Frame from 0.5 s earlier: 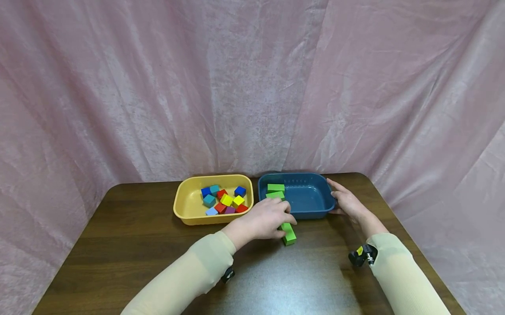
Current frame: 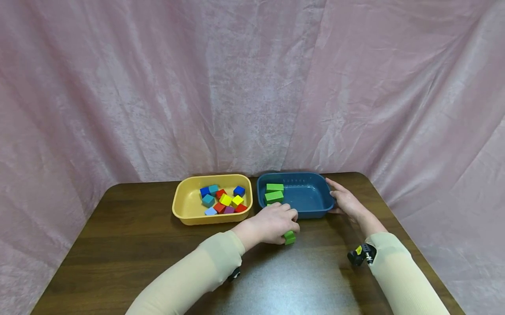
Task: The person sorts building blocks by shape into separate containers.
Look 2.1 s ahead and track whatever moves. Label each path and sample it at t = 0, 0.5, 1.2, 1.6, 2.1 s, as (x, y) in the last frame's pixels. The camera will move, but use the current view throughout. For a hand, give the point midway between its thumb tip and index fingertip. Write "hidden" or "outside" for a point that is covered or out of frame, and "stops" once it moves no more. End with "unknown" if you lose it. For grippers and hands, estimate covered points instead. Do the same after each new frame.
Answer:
green rectangular block: (289, 234) (289, 236) (290, 237) (294, 238) (300, 233)
left hand: (288, 236) (288, 237) (290, 237) (293, 238) (300, 234)

